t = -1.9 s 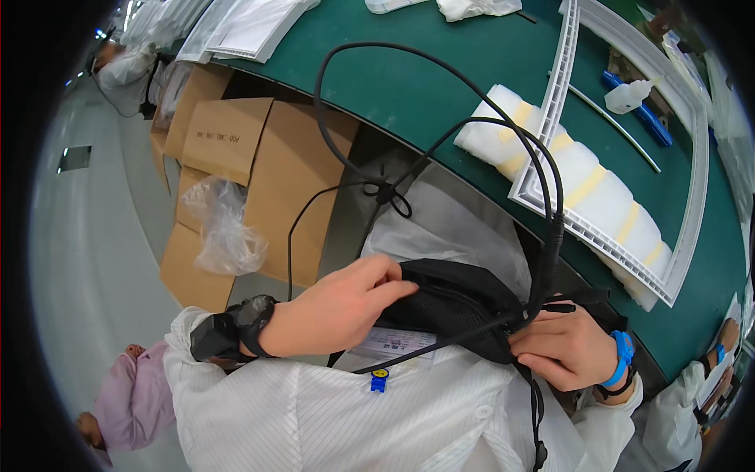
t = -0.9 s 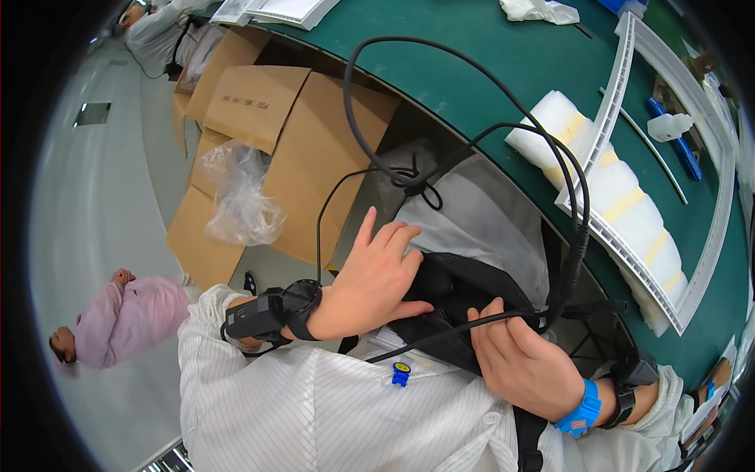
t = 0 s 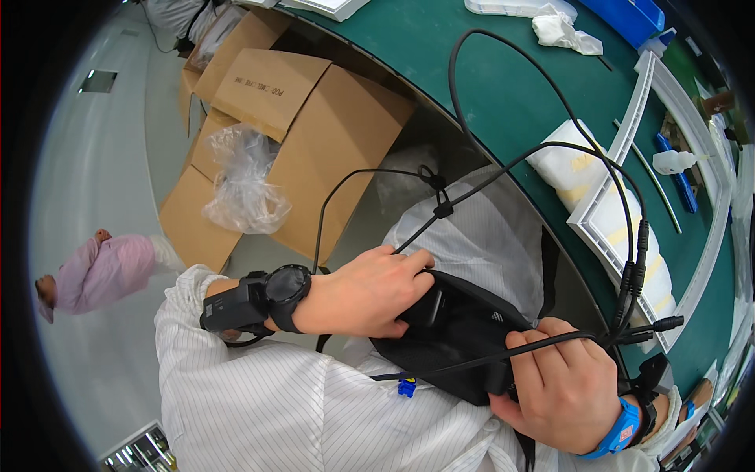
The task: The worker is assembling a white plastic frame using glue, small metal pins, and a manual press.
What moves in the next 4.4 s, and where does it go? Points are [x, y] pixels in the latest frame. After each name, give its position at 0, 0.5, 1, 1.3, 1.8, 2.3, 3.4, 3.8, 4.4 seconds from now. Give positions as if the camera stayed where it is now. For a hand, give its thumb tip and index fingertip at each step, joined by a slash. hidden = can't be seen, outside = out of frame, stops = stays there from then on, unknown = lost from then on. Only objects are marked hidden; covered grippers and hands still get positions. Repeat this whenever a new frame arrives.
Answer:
left hand: [398, 322]/[415, 284] [427, 307]/[420, 290] [435, 294]/[442, 269] [422, 285]/[446, 268] [417, 273]/[451, 266] [379, 292]/[389, 274] [384, 278]/[386, 273] [375, 315]/[368, 287] [373, 299]/[364, 276]
right hand: [512, 394]/[519, 340] [500, 399]/[517, 347] [489, 386]/[513, 339] [490, 339]/[497, 300] [495, 313]/[501, 282] [523, 358]/[501, 353] [400, 245]/[409, 240] [396, 286]/[380, 274] [386, 284]/[382, 277]

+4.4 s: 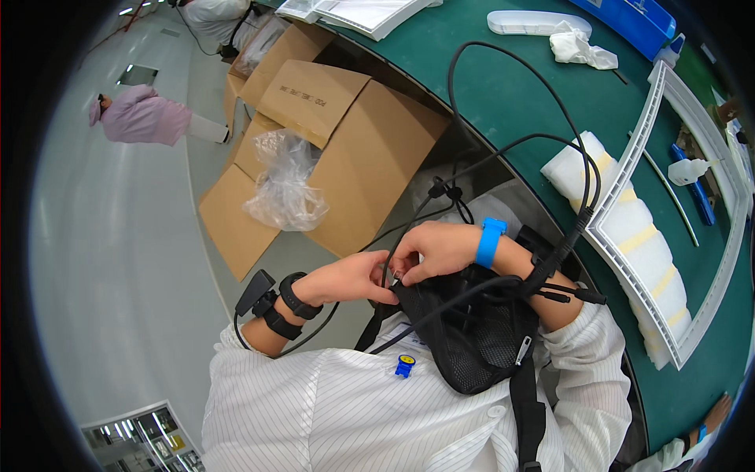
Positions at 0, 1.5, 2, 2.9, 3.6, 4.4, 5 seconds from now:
left hand: [397, 300]/[391, 280] [405, 285]/[401, 273] [367, 265]/[361, 256] [449, 325]/[449, 210] [422, 241]/[453, 200] [457, 250]/[470, 221] [447, 259]/[460, 227]
right hand: [410, 287]/[407, 281] [432, 277]/[433, 269] [501, 298]/[506, 291] [453, 339]/[466, 286] [452, 304]/[498, 233] [427, 308]/[415, 275] [430, 305]/[425, 277]

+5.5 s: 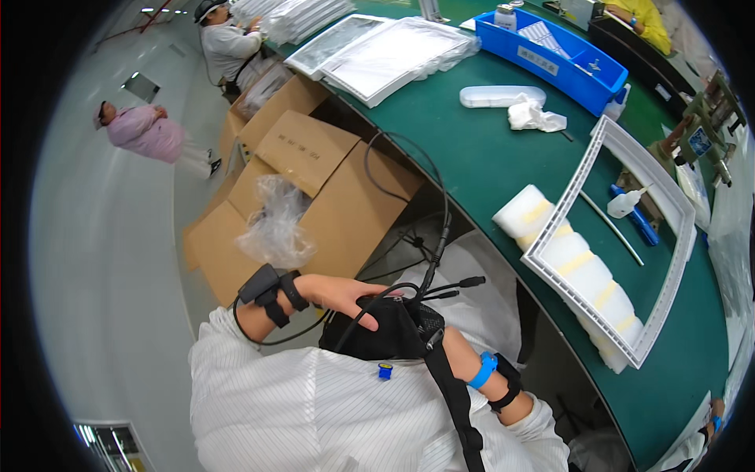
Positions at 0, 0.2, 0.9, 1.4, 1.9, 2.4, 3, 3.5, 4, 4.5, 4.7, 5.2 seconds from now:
thin metal rod: [612, 225] [612, 225] [612, 225] [612, 225] [612, 225] [612, 225] [612, 225] [610, 236] [644, 245] [595, 186] [604, 160] [588, 166]
left hand: [375, 329]/[398, 289] [333, 346]/[354, 320] [334, 339]/[332, 342] [324, 327]/[317, 332] [553, 150]/[549, 149] [582, 167]/[591, 143] [580, 139]/[589, 133] [590, 161]/[601, 164] [595, 162]/[610, 161] [595, 204]/[629, 209] [600, 172]/[636, 162] [600, 187]/[634, 177]
right hand: [413, 354]/[410, 338] [399, 354]/[402, 346] outside [492, 386]/[473, 374] [667, 357]/[673, 337] [660, 310]/[679, 277] [689, 296]/[687, 286] [625, 266]/[628, 260] [668, 299]/[669, 290] [646, 234]/[639, 222] [677, 235]/[673, 233] [635, 245]/[643, 227]

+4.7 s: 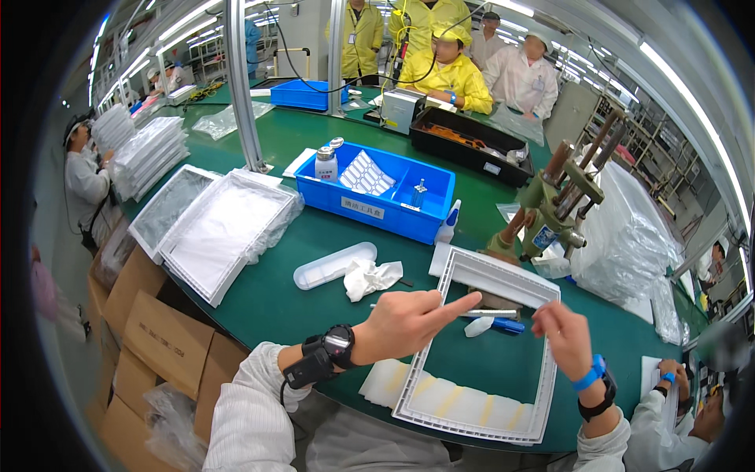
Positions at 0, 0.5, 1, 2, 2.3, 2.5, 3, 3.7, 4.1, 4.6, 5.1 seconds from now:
thin metal rod: [444, 310] [430, 315] [424, 313] [401, 334] [398, 339] [398, 338] [395, 338] [396, 337] [397, 336] [395, 324] [491, 367]
blue pen-shaped tool: [495, 321] [498, 322] [513, 315] [509, 368] [503, 368] [503, 369] [501, 370] [497, 367] [498, 365] [483, 366] [488, 353]
left hand: [442, 317]/[477, 300] [447, 323]/[478, 306] [444, 318]/[469, 299] [454, 359]/[478, 343] [449, 366]/[473, 350] [450, 364]/[472, 348] [451, 363]/[470, 348] [454, 361]/[469, 348] [456, 360]/[472, 346] [451, 334]/[469, 313] [491, 381]/[501, 366]
right hand: [537, 321]/[532, 318] [499, 335]/[501, 317] [515, 328]/[522, 318] [502, 375]/[498, 366] [497, 378]/[495, 371] [498, 378]/[495, 371] [494, 377]/[492, 372] [492, 373]/[490, 366] [492, 372]/[488, 363] [480, 373]/[478, 361] [487, 397]/[473, 377]

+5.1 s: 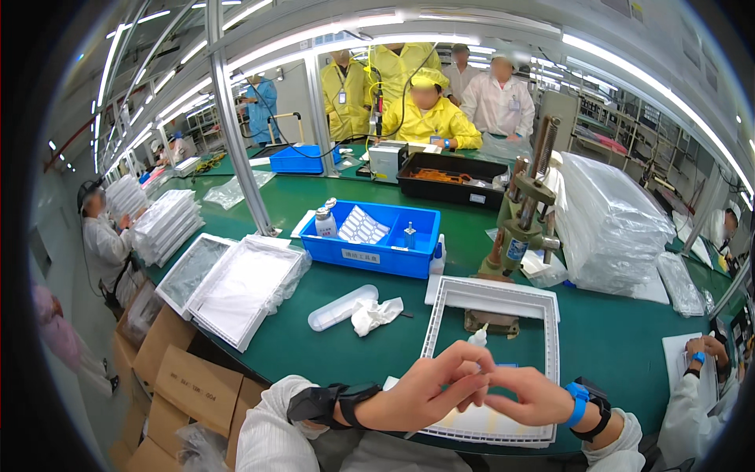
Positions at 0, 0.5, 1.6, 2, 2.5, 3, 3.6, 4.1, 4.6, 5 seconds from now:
thin metal rod: [483, 373] [548, 366] [542, 384] [544, 386] [551, 393] [572, 343] stops
left hand: [477, 382]/[485, 368] [507, 361]/[513, 354] [482, 390]/[489, 382] [483, 398]/[492, 389] [475, 379]/[480, 370] [461, 272]/[461, 271] [489, 282]/[488, 278] [490, 289]/[491, 286] stops
right hand: [486, 403]/[471, 386] [546, 375]/[536, 366] [511, 391]/[506, 380] [515, 399]/[510, 384] [519, 414]/[516, 405] [561, 325]/[563, 317] [554, 325]/[556, 317] stops

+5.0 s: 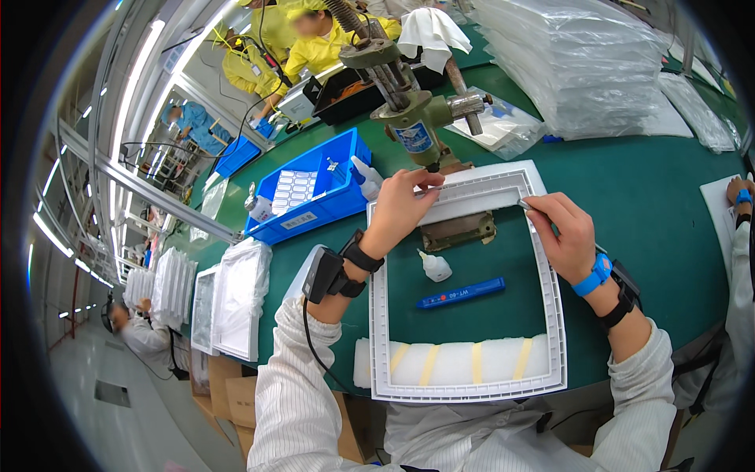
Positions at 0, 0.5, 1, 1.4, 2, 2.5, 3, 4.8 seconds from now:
thin metal rod: [563, 236] [561, 229] [541, 293] [535, 302] [538, 313] [531, 310] [537, 315] [531, 299]
left hand: [435, 192]/[438, 179] [437, 194]/[440, 187] [473, 317]/[484, 300] [472, 324]/[477, 316] [476, 340]/[475, 340] [460, 351]/[469, 346] [419, 358]/[431, 351] [444, 405]/[456, 398]
right hand: [532, 211]/[528, 202] [538, 212]/[533, 201] [499, 302]/[493, 290] [494, 316]/[492, 305] [496, 331]/[496, 324] [485, 340]/[491, 331] [497, 354]/[502, 344] [487, 328]/[496, 319]

